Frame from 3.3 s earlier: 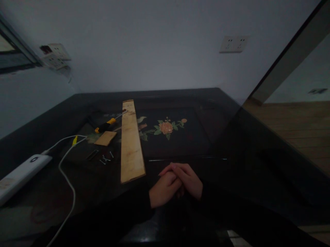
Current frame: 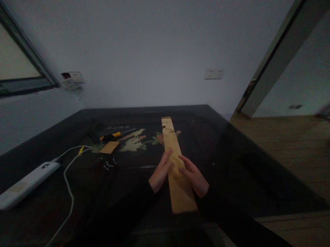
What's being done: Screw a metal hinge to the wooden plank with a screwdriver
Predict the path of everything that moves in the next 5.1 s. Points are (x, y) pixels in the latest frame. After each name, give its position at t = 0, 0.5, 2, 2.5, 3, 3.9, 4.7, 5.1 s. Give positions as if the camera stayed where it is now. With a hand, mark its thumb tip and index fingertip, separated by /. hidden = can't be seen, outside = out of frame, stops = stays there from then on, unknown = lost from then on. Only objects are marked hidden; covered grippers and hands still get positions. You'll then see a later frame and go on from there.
yellow and black screwdriver: (114, 136) (114, 136) (114, 136) (115, 136) (114, 132) (184, 154) (197, 145) (195, 148)
left hand: (173, 163)/(173, 150) (169, 158)/(169, 145) (144, 137)/(143, 126) (112, 138)/(113, 134) (118, 132)/(115, 132) (186, 157)/(187, 156) (187, 183)/(194, 183) (188, 183)/(191, 182)
right hand: (179, 168)/(178, 156) (176, 151)/(176, 143) unknown

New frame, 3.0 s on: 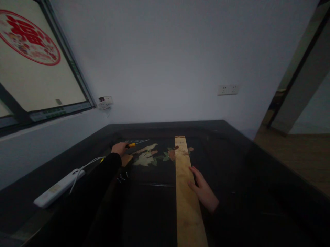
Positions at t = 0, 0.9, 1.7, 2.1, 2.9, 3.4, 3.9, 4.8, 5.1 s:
yellow and black screwdriver: (130, 146) (193, 175) (211, 165) (210, 169) (212, 169) (209, 170) (212, 170) stops
small wooden square: (127, 159) (127, 159) (127, 159) (127, 159) (127, 159) hidden hidden (164, 154) (164, 154)
left hand: (133, 146)/(131, 146) (195, 178)/(197, 178) (197, 211)/(205, 212) (199, 211)/(203, 211) (164, 167)/(168, 163) unknown
right hand: (188, 180)/(189, 168) (193, 169)/(188, 169) (207, 169)/(206, 157) (209, 173)/(208, 161) (208, 170)/(211, 160) (203, 171)/(202, 164) (195, 175)/(192, 169) (188, 188)/(182, 178) (190, 183)/(185, 174)

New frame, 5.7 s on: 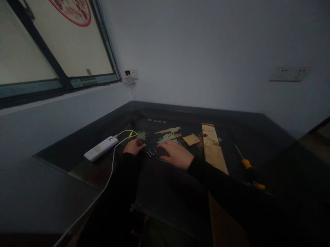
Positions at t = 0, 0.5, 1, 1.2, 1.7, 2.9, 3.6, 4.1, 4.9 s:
metal hinge: (143, 146) (144, 145) (150, 146) (150, 146) (156, 148) (189, 160) (189, 160) (203, 160) (212, 167)
bunch of silver screws: (152, 153) (151, 151) (156, 151) (157, 152) (166, 161) (196, 184) stops
left hand: (144, 146)/(141, 145) (145, 145)/(144, 145) (150, 146)/(148, 146) (150, 146)/(148, 146) (156, 149)/(154, 149) (185, 155)/(186, 153) (186, 167)/(187, 159) (202, 166)/(200, 159) (211, 170)/(209, 167)
right hand: (162, 158)/(158, 148) (148, 151)/(147, 148) (156, 149)/(154, 149) (157, 149)/(155, 149) (168, 160)/(166, 163) (215, 165)/(212, 165) (219, 163)/(216, 163) (209, 167)/(206, 166) (211, 165)/(211, 171)

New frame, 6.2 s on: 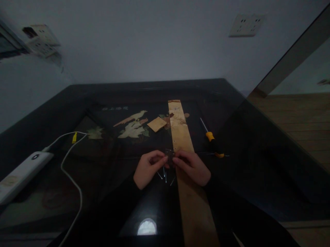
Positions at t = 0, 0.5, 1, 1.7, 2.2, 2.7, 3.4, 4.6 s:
metal hinge: (170, 157) (171, 158) (168, 157) (173, 143) stops
single silver screw: (173, 181) (173, 181) (173, 181) (173, 181) (173, 181) hidden hidden (181, 130)
left hand: (170, 158)/(167, 161) (171, 158)/(170, 163) (170, 158)/(166, 159) (173, 139)/(171, 143) (173, 142)/(170, 139) (174, 141)/(170, 139) (173, 142)/(172, 140) (174, 143)/(173, 141)
right hand: (172, 158)/(174, 165) (172, 159)/(175, 166) (170, 162)/(172, 166) (175, 171)/(175, 168) (177, 172)/(176, 168) (169, 174)/(170, 174) (166, 178)/(166, 178) (181, 132)/(180, 130)

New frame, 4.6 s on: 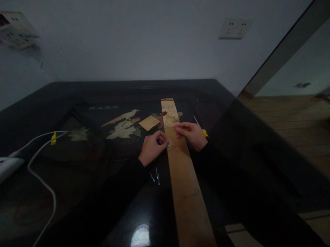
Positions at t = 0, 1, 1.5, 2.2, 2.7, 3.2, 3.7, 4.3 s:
long wooden plank: (178, 154) (178, 154) (178, 154) (178, 154) (178, 154) (185, 157) (182, 157) (180, 153)
single silver screw: (174, 128) (167, 139) stops
left hand: (168, 142)/(166, 140) (165, 141)/(166, 137) (163, 140)/(163, 133) (165, 142)/(166, 136) (165, 140)/(168, 136) (171, 140)/(171, 133) (172, 142)/(170, 138) (173, 142)/(169, 139)
right hand: (174, 130)/(173, 128) (167, 139)/(164, 137) (167, 139)/(165, 137) (171, 139)/(168, 133) (181, 144)/(179, 134) (181, 144)/(180, 132) (181, 143)/(179, 134) (201, 142)/(206, 129)

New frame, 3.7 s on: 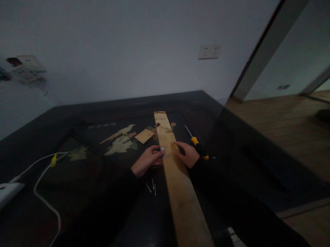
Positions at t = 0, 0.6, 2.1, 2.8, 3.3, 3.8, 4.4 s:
yellow and black screwdriver: (196, 143) (196, 142) (182, 117) (177, 123) (176, 123) (176, 123) (172, 124)
right hand: (174, 152)/(173, 143) (194, 149)/(197, 136) (186, 100)/(189, 97) (176, 108)/(181, 105) (176, 108)/(180, 105) (176, 108)/(180, 105) (170, 114)/(171, 104)

